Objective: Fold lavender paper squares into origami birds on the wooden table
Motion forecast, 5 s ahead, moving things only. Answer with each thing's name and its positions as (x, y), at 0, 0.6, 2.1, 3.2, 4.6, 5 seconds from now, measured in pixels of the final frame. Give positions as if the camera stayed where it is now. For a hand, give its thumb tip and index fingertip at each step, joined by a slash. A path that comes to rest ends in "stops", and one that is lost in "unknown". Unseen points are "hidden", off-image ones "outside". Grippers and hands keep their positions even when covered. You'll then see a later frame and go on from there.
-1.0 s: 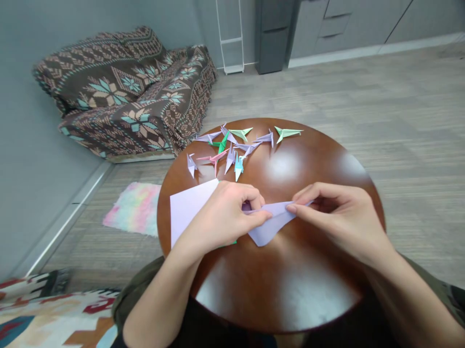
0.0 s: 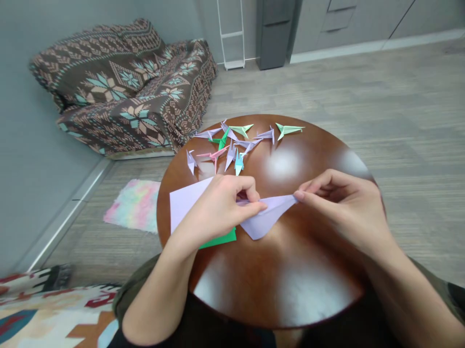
partly folded lavender paper: (264, 216) (269, 217) (267, 221) (279, 216) (270, 258) (278, 267)
left hand: (264, 205)/(253, 211) (270, 207)/(261, 209) (268, 212)/(262, 216) (280, 207)/(280, 207) (286, 198)/(283, 204) (286, 209)/(282, 214)
right hand: (294, 194)/(309, 198) (285, 201)/(291, 210) (277, 213)/(278, 214) (285, 206)/(286, 210) (265, 229)/(279, 241) (270, 245)/(279, 242)

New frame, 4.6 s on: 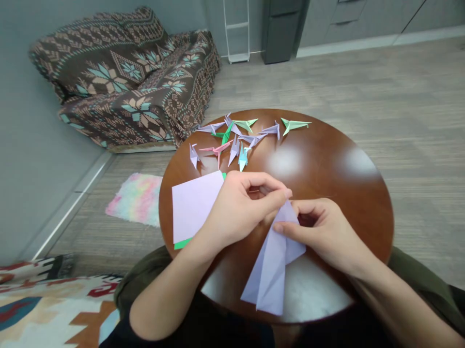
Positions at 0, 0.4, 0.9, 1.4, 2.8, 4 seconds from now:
partly folded lavender paper: (276, 255) (284, 265) (295, 277) (285, 272) (282, 242) (279, 241)
left hand: (294, 194)/(290, 200) (294, 206)/(289, 211) (296, 214)/(292, 213) (297, 217)/(292, 213) (287, 196)/(281, 203) (288, 197)/(279, 206)
right hand: (270, 226)/(285, 238) (276, 242)/(284, 239) (282, 254)/(290, 246) (274, 236)/(281, 241) (273, 218)/(270, 224) (270, 219)/(264, 222)

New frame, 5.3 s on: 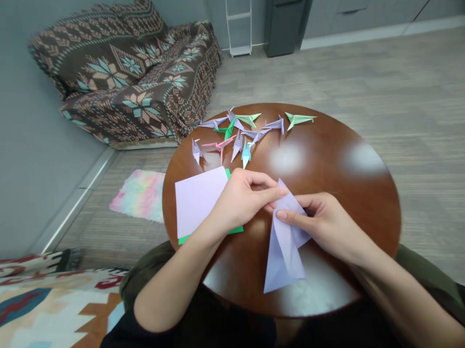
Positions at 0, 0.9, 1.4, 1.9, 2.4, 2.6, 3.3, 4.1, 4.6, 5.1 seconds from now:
partly folded lavender paper: (286, 241) (285, 243) (287, 244) (285, 249) (293, 254) (294, 255) (293, 255) (292, 243) (289, 230) (287, 231)
left hand: (297, 195)/(286, 200) (295, 197)/(281, 203) (300, 196)/(283, 201) (304, 195)/(276, 202) (304, 199)/(283, 203) (300, 198)/(285, 202) (296, 199)/(285, 202) (296, 187)/(282, 191) (300, 199)/(285, 202) (297, 202)/(283, 203)
right hand: (273, 217)/(270, 219) (270, 218)/(273, 226) (275, 209)/(271, 219) (274, 213)/(274, 226) (279, 204)/(280, 217) (279, 205)/(282, 217) (278, 208)/(280, 218) (278, 207)/(281, 218) (280, 213)/(279, 218) (279, 217)/(273, 214)

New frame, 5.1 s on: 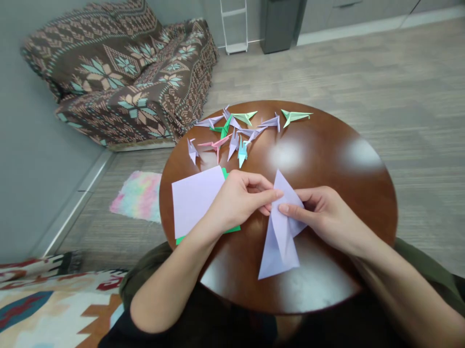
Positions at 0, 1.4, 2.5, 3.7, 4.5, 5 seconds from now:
partly folded lavender paper: (282, 229) (277, 250) (285, 258) (278, 218) (272, 227) (269, 235)
left hand: (291, 200)/(278, 201) (275, 223)/(274, 223) (259, 198)/(261, 203) (286, 213)/(274, 220) (278, 220)/(269, 227) (279, 230)/(262, 232)
right hand: (274, 215)/(269, 212) (282, 236)/(283, 246) (284, 239)/(290, 246) (281, 213)/(276, 203) (283, 221)/(277, 223) (285, 229)/(285, 235)

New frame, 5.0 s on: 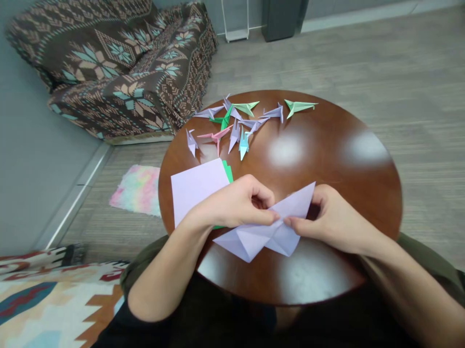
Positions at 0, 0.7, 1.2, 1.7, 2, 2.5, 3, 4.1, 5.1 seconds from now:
partly folded lavender paper: (272, 228) (270, 220) (269, 219) (278, 217) (280, 191) (310, 191) (284, 180) (297, 203) (299, 219)
left hand: (282, 223)/(264, 226) (276, 215)/(260, 217) (280, 211)/(265, 212) (287, 214)/(268, 214) (284, 187)/(269, 190) (313, 217)/(307, 187) (278, 169)/(293, 160) (280, 189)/(269, 189) (282, 184)/(260, 179)
right hand: (288, 223)/(287, 228) (290, 201)/(292, 201) (278, 214)/(275, 209) (279, 200)/(281, 204) (286, 192)/(292, 197) (335, 200)/(318, 200) (290, 198)/(290, 203) (309, 194)/(310, 205) (300, 196)/(312, 208)

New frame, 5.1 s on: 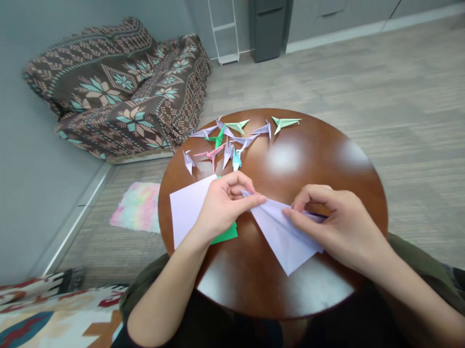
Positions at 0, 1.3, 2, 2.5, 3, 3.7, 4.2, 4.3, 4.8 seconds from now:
partly folded lavender paper: (286, 231) (278, 230) (276, 228) (274, 221) (274, 222) (271, 225) (273, 226) (273, 225) (275, 230)
left hand: (269, 199)/(250, 195) (275, 206)/(269, 214) (273, 201)/(270, 207) (266, 194)/(257, 208) (267, 194)/(264, 202) (272, 200)/(264, 208) (256, 182)/(255, 187) stops
right hand: (287, 209)/(297, 219) (285, 211)/(286, 224) (275, 209)/(280, 225) (278, 210)/(283, 221) (276, 208)/(282, 219) (275, 211)/(279, 222) (279, 211)/(284, 224) (278, 210)/(283, 222) (277, 212)/(282, 227)

